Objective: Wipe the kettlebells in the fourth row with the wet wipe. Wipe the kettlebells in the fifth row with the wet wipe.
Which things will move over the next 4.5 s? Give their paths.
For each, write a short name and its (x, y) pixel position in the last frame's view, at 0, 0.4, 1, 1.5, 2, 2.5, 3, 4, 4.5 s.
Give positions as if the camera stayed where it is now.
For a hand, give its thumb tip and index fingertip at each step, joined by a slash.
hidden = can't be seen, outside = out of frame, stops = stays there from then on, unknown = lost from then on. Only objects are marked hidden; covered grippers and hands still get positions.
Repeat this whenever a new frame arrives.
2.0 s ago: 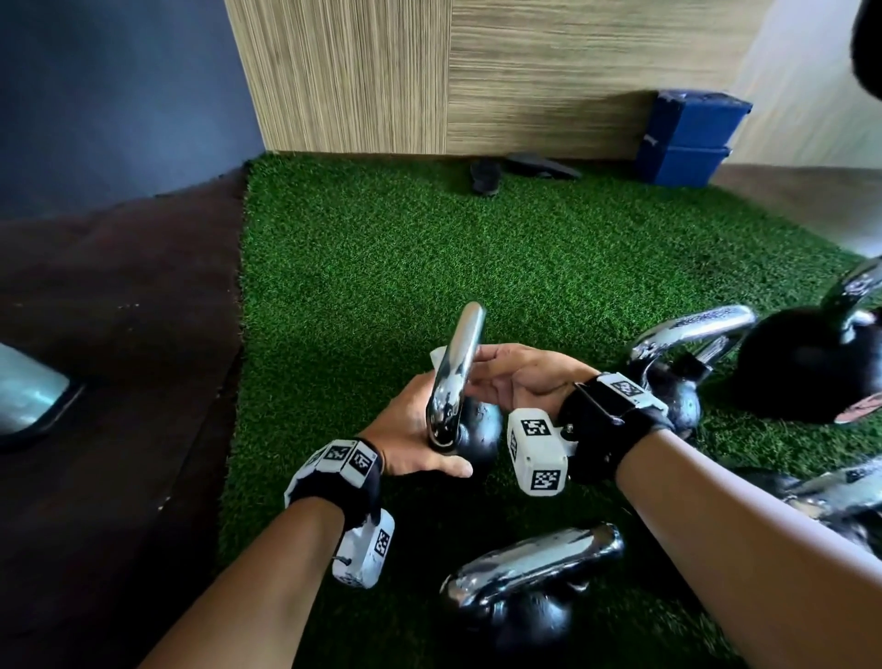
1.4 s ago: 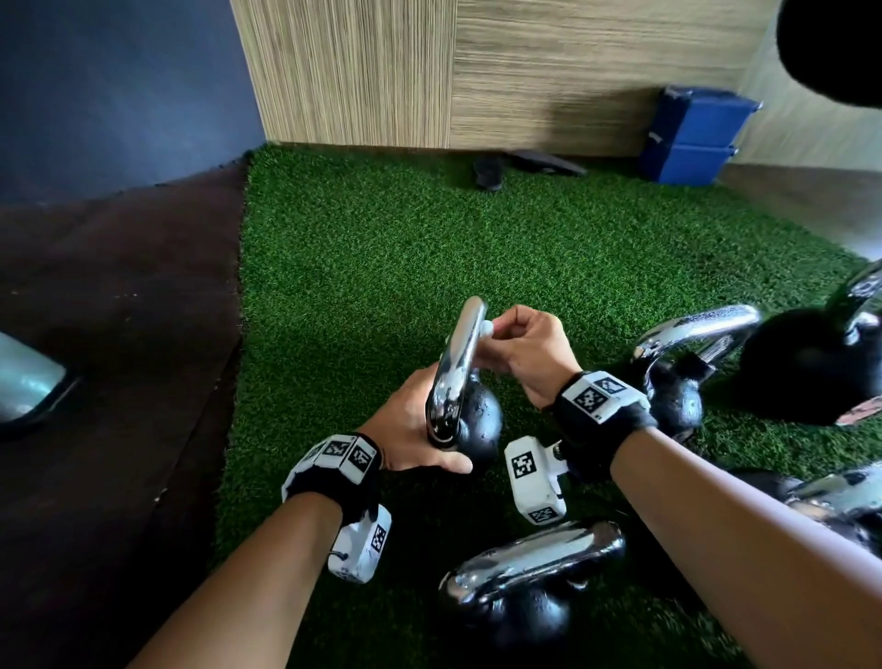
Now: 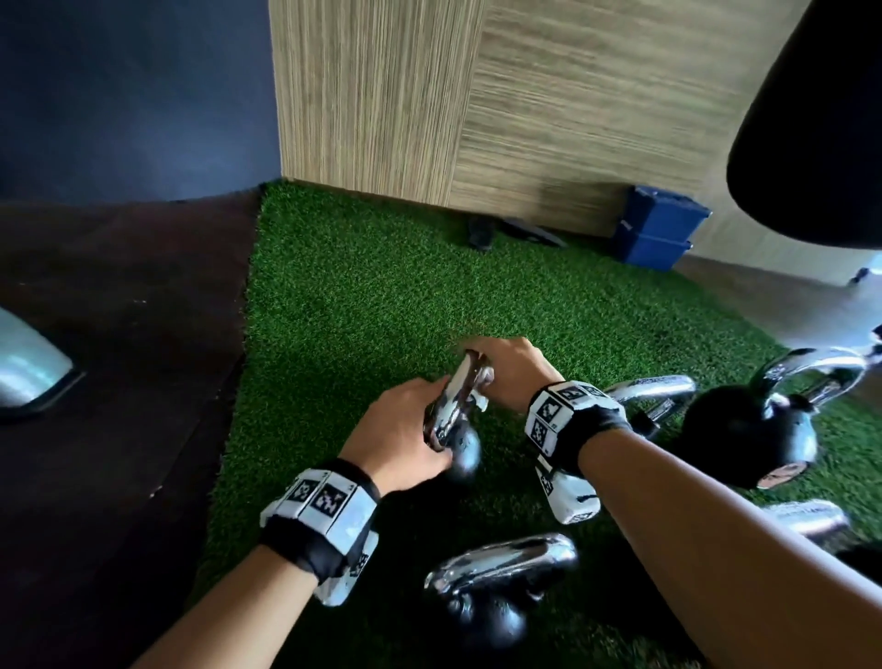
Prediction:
white wet wipe: (480, 400) (502, 414) (605, 345) (705, 336) (694, 363) (671, 367) (676, 385) (685, 401) (674, 409)
small black kettlebell with chrome handle: (642, 415) (642, 415) (642, 415) (642, 415) (642, 415) (642, 438) (640, 438) (652, 439) (671, 440)
left hand: (451, 450)/(463, 401) (405, 417)/(432, 382) (439, 379)/(461, 317) (574, 397)/(538, 371) (621, 451)/(543, 432) (611, 431)/(562, 437) (600, 433)/(555, 436) (598, 437)/(550, 439) (560, 449)/(547, 427)
right hand: (478, 380)/(456, 347) (512, 397)/(502, 391) (599, 345)/(591, 331) (704, 335)/(686, 326) (696, 361)/(683, 356) (669, 367)/(664, 347) (675, 369)/(658, 365) (689, 403)/(681, 393) (683, 412)/(672, 405)

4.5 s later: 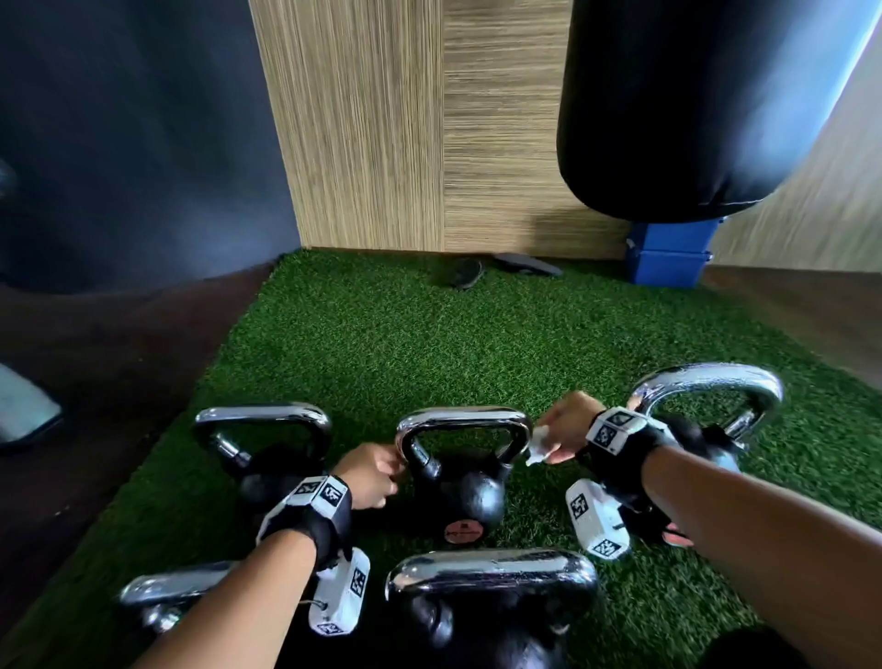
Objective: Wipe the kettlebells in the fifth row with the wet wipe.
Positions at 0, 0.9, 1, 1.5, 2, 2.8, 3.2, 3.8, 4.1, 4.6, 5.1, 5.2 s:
white wet wipe: (537, 444) (438, 381) (451, 391) (442, 412) (391, 436) (408, 469) (448, 418) (445, 408) (445, 394) (453, 410) (468, 444) (468, 452)
left hand: (396, 487)/(401, 464) (443, 368)/(446, 356) (457, 385)/(453, 371) (444, 409)/(444, 393) (389, 430)/(393, 442) (421, 444)/(404, 480) (448, 411)/(438, 421) (446, 406)/(441, 403) (446, 389)/(444, 385) (454, 408)/(452, 401) (475, 448)/(464, 436) (472, 461)/(464, 445)
right hand: (545, 447)/(539, 440) (508, 383)/(502, 358) (522, 421)/(519, 401) (495, 480)/(504, 454) (498, 481)/(505, 462) (522, 489)/(516, 473) (513, 501)/(495, 500) (483, 471)/(472, 470) (484, 474)/(472, 465) (487, 475)/(475, 469) stops

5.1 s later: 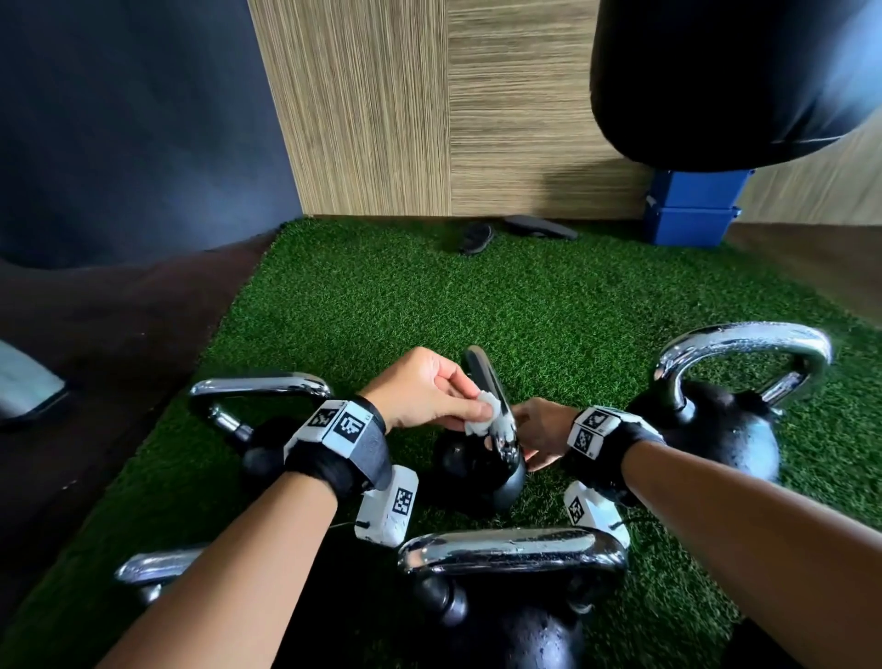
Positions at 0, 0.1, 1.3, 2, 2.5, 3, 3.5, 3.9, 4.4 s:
white wet wipe: (482, 414) (482, 423) (452, 331) (505, 358) (496, 384) (494, 356) (473, 348) (451, 360) (440, 405)
small black kettlebell with chrome handle: (481, 447) (479, 450) (482, 441) (482, 441) (483, 437) (483, 435) (477, 431) (470, 431) (460, 430)
left hand: (490, 418)/(478, 406) (487, 432)/(477, 415) (451, 333)/(447, 315) (476, 491)/(457, 389) (480, 483)/(482, 462) (500, 492)/(491, 434) (495, 485)/(486, 435) (490, 477)/(481, 422) (478, 464)/(474, 406)
right hand: (502, 443)/(490, 445) (502, 444)/(490, 444) (468, 332)/(458, 328) (508, 358)/(502, 347) (503, 389)/(501, 377) (500, 361)/(491, 370) (489, 350)/(478, 344) (466, 372)/(452, 364) (443, 412)/(444, 395)

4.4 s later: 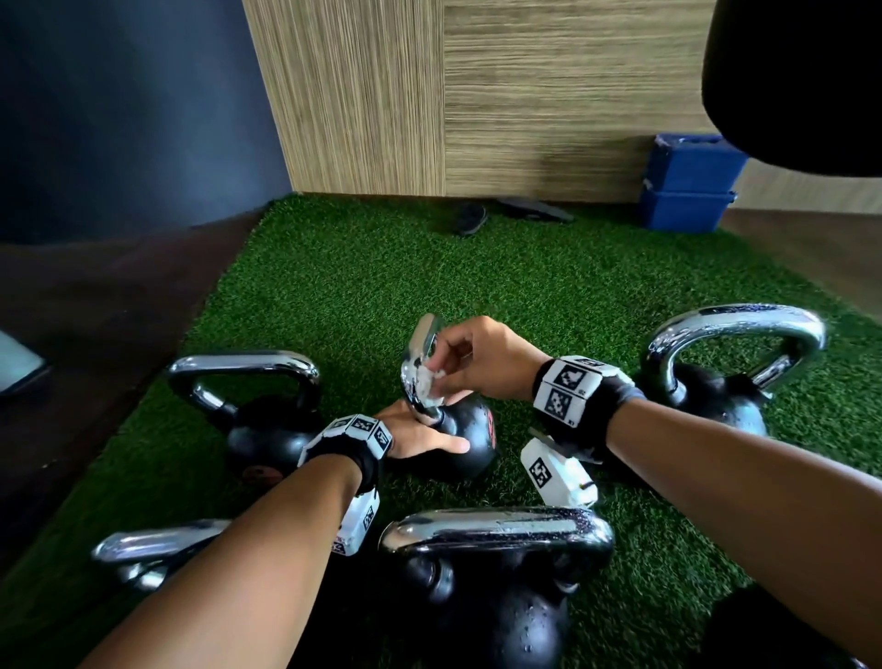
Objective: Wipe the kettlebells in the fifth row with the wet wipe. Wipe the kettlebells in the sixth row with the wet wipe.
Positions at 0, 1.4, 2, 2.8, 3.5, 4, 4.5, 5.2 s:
white wet wipe: (429, 385) (426, 409) (476, 370) (488, 348) hidden hidden (505, 362) (523, 445)
small black kettlebell with chrome handle: (449, 411) (463, 419) (468, 418) (471, 415) (469, 416) (463, 415) (454, 418) (456, 428)
left hand: (467, 445)/(464, 387) (477, 476)/(480, 430) (478, 478)/(472, 413) (479, 483)/(467, 407) (481, 471)/(468, 386) (438, 420)/(440, 355) (405, 396)/(444, 331) (339, 576)/(372, 504)
right hand: (432, 392)/(433, 374) (473, 425)/(447, 416) (468, 387)/(455, 374) (485, 365)/(491, 351) (479, 369)/(490, 360) (505, 358)/(494, 341) (514, 367)/(515, 366) (535, 460)/(497, 424)

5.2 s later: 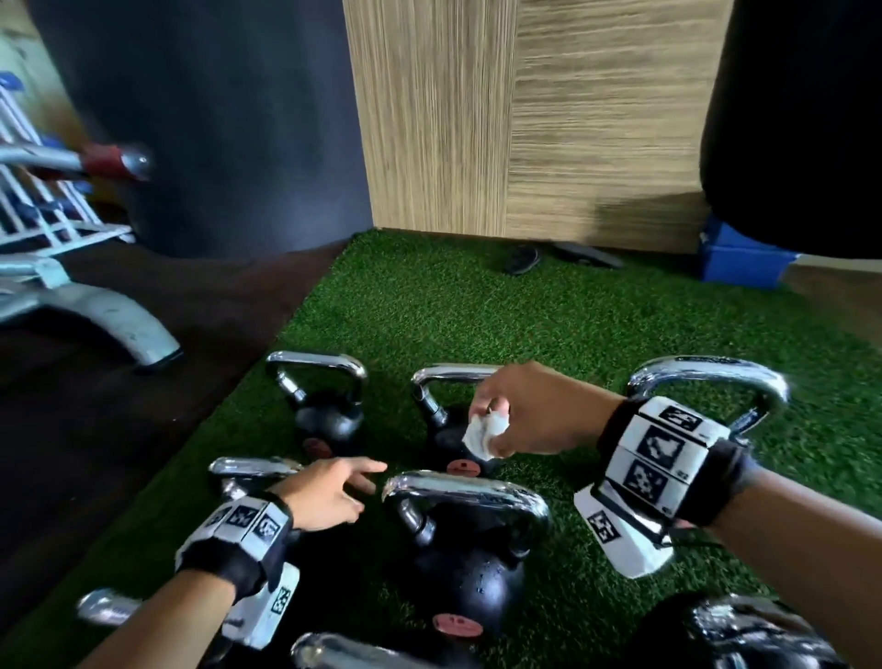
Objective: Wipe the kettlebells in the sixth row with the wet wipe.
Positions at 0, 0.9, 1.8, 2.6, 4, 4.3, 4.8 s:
white wet wipe: (484, 432) (468, 478) (542, 504) (544, 558) (479, 492) (452, 489) (399, 479)
left hand: (357, 518)/(388, 474) (452, 578)/(456, 497) (453, 575)/(455, 496) (450, 579)/(454, 503) (479, 493)/(489, 475) (445, 488)/(464, 469) (385, 481)/(402, 457)
right hand: (488, 441)/(470, 416) (462, 474)/(458, 473) (550, 495)/(547, 494) (542, 553)/(540, 539) (496, 568)/(517, 530) (492, 556)/(513, 541) (496, 553)/(513, 536)

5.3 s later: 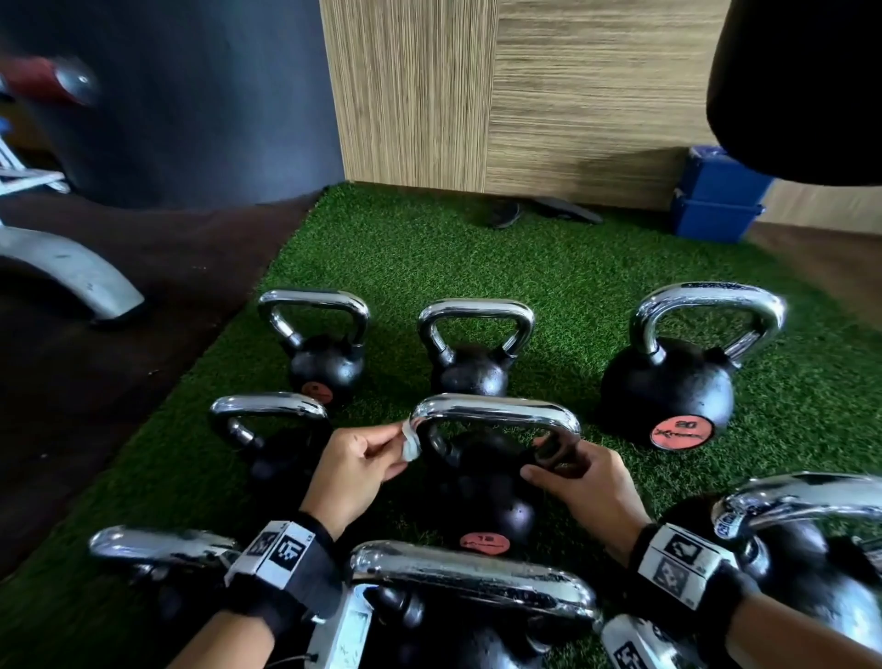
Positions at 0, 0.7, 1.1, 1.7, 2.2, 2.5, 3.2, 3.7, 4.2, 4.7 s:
white wet wipe: (411, 440) (433, 428) (462, 410) (467, 388) (472, 388) (466, 437) (458, 509) (449, 372) (467, 384) (506, 406)
medium black kettlebell with chrome handle: (488, 476) (492, 471) (477, 469) (473, 468) (471, 468) (476, 469) (479, 466) (483, 468) stops
left hand: (404, 443)/(418, 425) (447, 415)/(427, 446) (473, 392)/(467, 414) (465, 383)/(476, 372) (464, 393)/(469, 387) (456, 445)/(456, 433) (462, 509)/(466, 494) (437, 371)/(444, 360) (450, 373)/(455, 360) (487, 546)/(484, 415)
right hand: (521, 472)/(537, 457) (562, 520)/(556, 516) (503, 488)/(490, 468) (471, 472)/(491, 419) (472, 470)/(492, 419) (472, 469)/(492, 419) (473, 470)/(491, 420) (468, 397)/(464, 355) (463, 393)/(469, 368) (500, 411)/(507, 397)

